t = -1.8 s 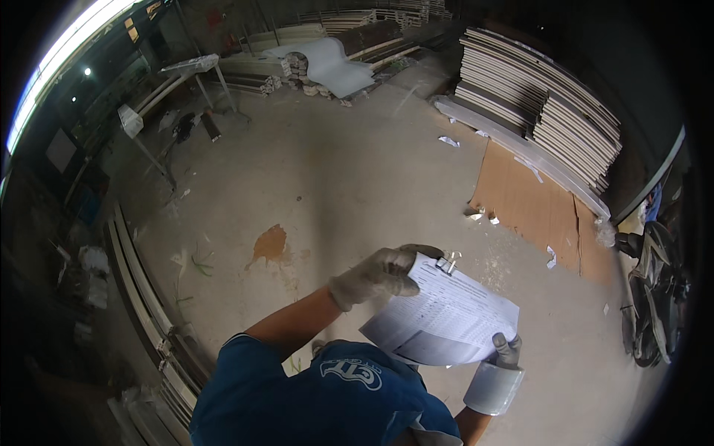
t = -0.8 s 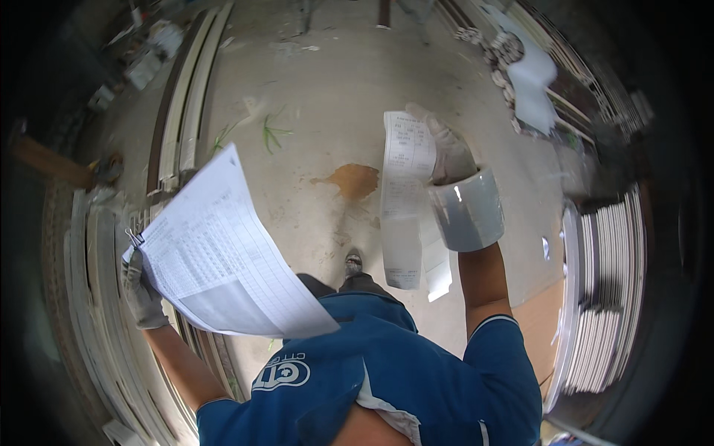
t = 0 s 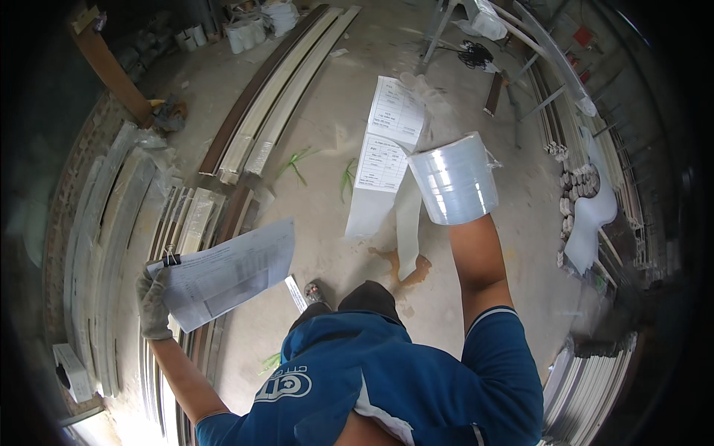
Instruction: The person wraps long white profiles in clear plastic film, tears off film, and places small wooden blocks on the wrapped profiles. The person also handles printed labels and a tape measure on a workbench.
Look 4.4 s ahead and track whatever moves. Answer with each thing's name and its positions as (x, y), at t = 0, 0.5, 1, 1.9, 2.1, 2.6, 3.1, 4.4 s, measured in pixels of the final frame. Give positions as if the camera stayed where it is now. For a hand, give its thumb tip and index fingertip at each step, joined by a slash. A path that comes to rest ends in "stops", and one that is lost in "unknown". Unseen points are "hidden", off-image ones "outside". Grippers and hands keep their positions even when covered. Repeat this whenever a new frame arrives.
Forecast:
printed sheets with binder clip: (226, 273) (277, 154) (279, 72) (300, 1) outside outside outside outside
long strip of printed labels: (385, 162) (369, 67) (317, 13) outside outside outside outside outside
short roll of clear film: (454, 181) (422, 75) (353, 9) outside outside outside outside outside
left hand: (164, 270)/(166, 266) (238, 134)/(226, 118) (279, 61)/(281, 61) outside outside outside outside outside
right hand: (428, 85)/(404, 83) (375, 31)/(365, 31) outside outside outside outside outside outside

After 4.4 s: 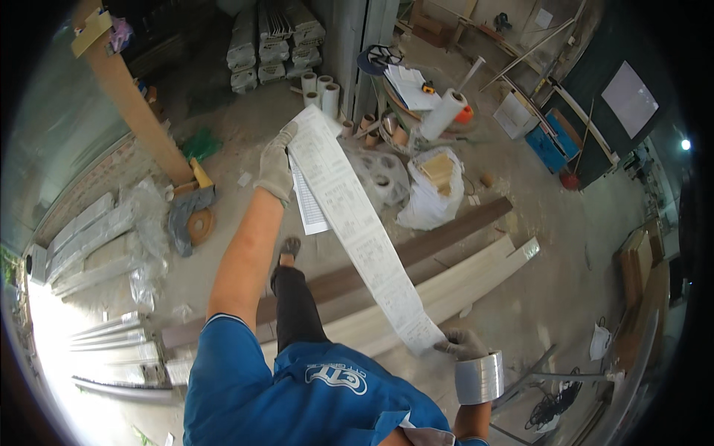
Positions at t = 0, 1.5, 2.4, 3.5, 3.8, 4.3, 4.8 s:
printed sheets with binder clip: (310, 203) (361, 96) (382, 100) (397, 119) stops
long strip of printed labels: (357, 229) (402, 75) (398, 79) (394, 99) (394, 98) (394, 90) (392, 89)
black and orange tape measure: (428, 88) (428, 88) (428, 88) (427, 86) (415, 83) (414, 85) (409, 84)
short roll of clear film: (480, 378) (409, 69) (403, 58) (417, 78) (410, 71) (409, 77) (407, 77)
left hand: (292, 126)/(302, 127) (393, 41)/(399, 47) (398, 55)/(403, 60) (401, 78)/(408, 75) (403, 77)/(409, 74) (406, 69)/(411, 65) (400, 70)/(402, 71)
right hand: (436, 346)/(436, 342) (405, 57)/(405, 60) (401, 55)/(406, 63) (418, 74)/(430, 73) (409, 72)/(422, 69) stops

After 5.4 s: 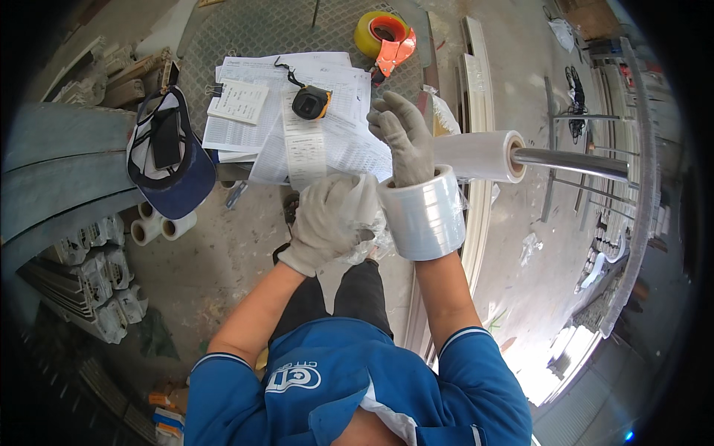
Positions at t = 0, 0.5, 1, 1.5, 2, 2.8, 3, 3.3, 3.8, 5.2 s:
single printed label: hidden (387, 233) (392, 247) (386, 257) (331, 232) (464, 330) (466, 350) (441, 370) (445, 393) (614, 311)
short roll of clear film: (423, 215) (455, 267) (469, 293) (474, 314) (522, 337) (523, 367) (517, 380) (476, 412) (448, 436) (594, 346)
left hand: (369, 228)/(352, 178) (369, 236)/(376, 226) (372, 248)/(384, 242) (365, 255)/(369, 252) (330, 226)/(327, 221) (471, 339)/(465, 306) (472, 361)/(469, 329) (432, 386)/(445, 349) (401, 376)/(457, 360) (552, 224)/(552, 212)
right hand: (385, 114)/(387, 97) (439, 156)/(444, 128) (479, 174)/(477, 141) (503, 206)/(501, 166) (588, 261)/(584, 204) (492, 338)/(494, 307) (492, 352)/(494, 331) (463, 376)/(467, 359) (469, 390)/(476, 383) (618, 316)/(617, 311)

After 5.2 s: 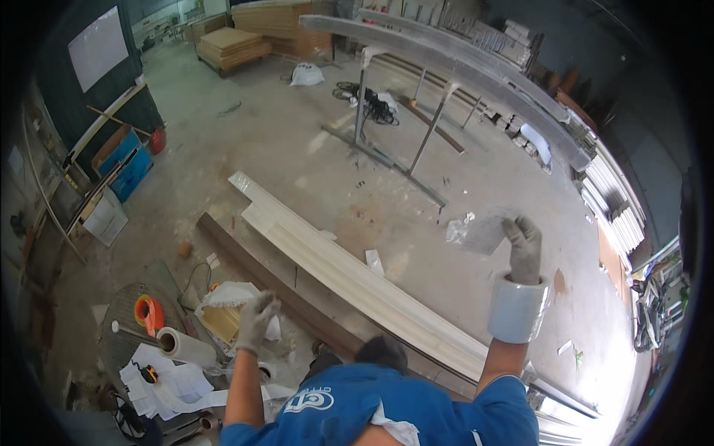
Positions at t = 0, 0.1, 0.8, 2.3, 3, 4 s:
single printed label: (486, 232) (477, 214) (402, 48) (331, 1) (315, 8) (323, 4)
short roll of clear film: (518, 309) (514, 287) (435, 59) outside (333, 9) (342, 11)
left hand: (275, 316)/(271, 304) (275, 286)/(271, 275) (334, 125)/(330, 126) (303, 45)/(301, 49) (312, 8)/(312, 6) (327, 11)/(330, 10)
right hand: (503, 222)/(496, 217) (498, 198)/(491, 194) (404, 43)/(406, 44) outside (314, 11)/(318, 11) (354, 13)/(356, 13)

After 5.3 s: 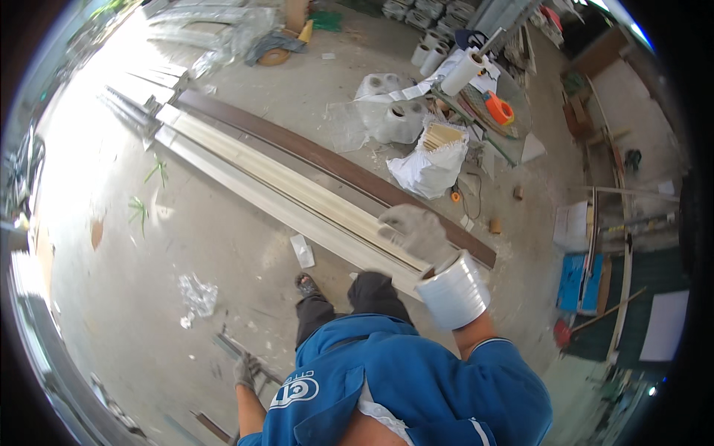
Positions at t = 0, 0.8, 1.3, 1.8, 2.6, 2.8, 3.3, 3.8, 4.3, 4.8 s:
printed sheets with binder clip: hidden (448, 78) (448, 78) (448, 78) (448, 78) (448, 78) (451, 76) (468, 72) (472, 74) (475, 69)
long strip of printed labels: (415, 90) (415, 90) (415, 90) (415, 90) (434, 97) (436, 96) (436, 90) (452, 79) (456, 76) (460, 70)
short roll of clear film: (453, 292) (440, 56) (435, 31) (431, 30) (459, 48) (460, 55) (459, 58) (465, 38) (459, 41) (458, 41)
left hand: (242, 350)/(249, 354) (356, 46)/(355, 52) (416, 30)/(413, 35) (450, 39)/(449, 41) (464, 57)/(473, 57) (464, 57)/(473, 57) (467, 56)/(470, 57) (482, 57)/(484, 57) stops
right hand: (384, 234)/(387, 222) (412, 48)/(415, 47) (421, 29)/(424, 30) (448, 35)/(454, 42) (479, 60)/(482, 69) (483, 68)/(483, 76) (480, 68)/(482, 78) (480, 52)/(488, 60) (471, 52)/(480, 58) (473, 55)/(479, 63)

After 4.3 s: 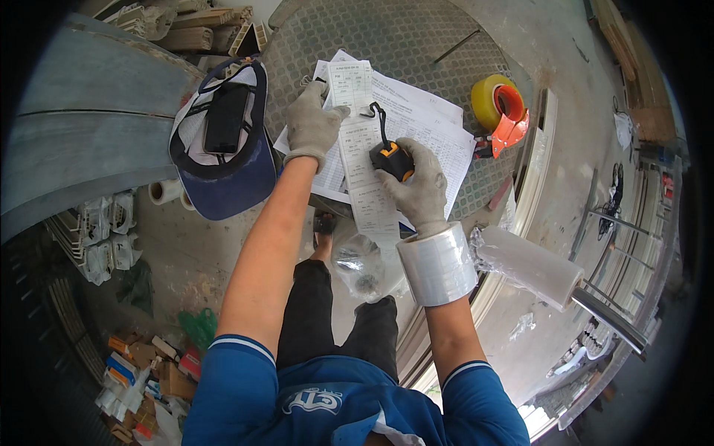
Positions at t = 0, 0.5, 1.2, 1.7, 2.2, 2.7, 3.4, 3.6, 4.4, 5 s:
long strip of printed labels: (363, 156) (360, 156) (359, 143) (362, 139) (365, 139) (365, 139) (363, 158) (370, 174) (372, 258) (373, 270)
black and orange tape measure: (392, 162) (407, 157) (399, 158) (399, 159) (397, 157) (402, 159) (421, 145) stops
short roll of clear film: (436, 265) (437, 265) (436, 261) (439, 260) (439, 257) (441, 259) (448, 254) (471, 255) (486, 270) (494, 283)
left hand: (344, 110)/(328, 93) (340, 107)/(326, 91) (347, 96)/(334, 81) (341, 65)/(328, 52) (330, 54)/(309, 45) (343, 154)/(331, 145) (346, 151)/(349, 151) (357, 181)/(361, 180) (374, 245)/(374, 237) (382, 253)/(381, 246)
right hand: (385, 173)/(404, 142) (399, 168)/(420, 146) (390, 170)/(409, 142) (390, 174)/(413, 142) (389, 170)/(408, 142) (391, 170)/(411, 143) (409, 158)/(435, 134) (415, 150)/(432, 114) (385, 234)/(387, 226) (388, 248)/(394, 244)

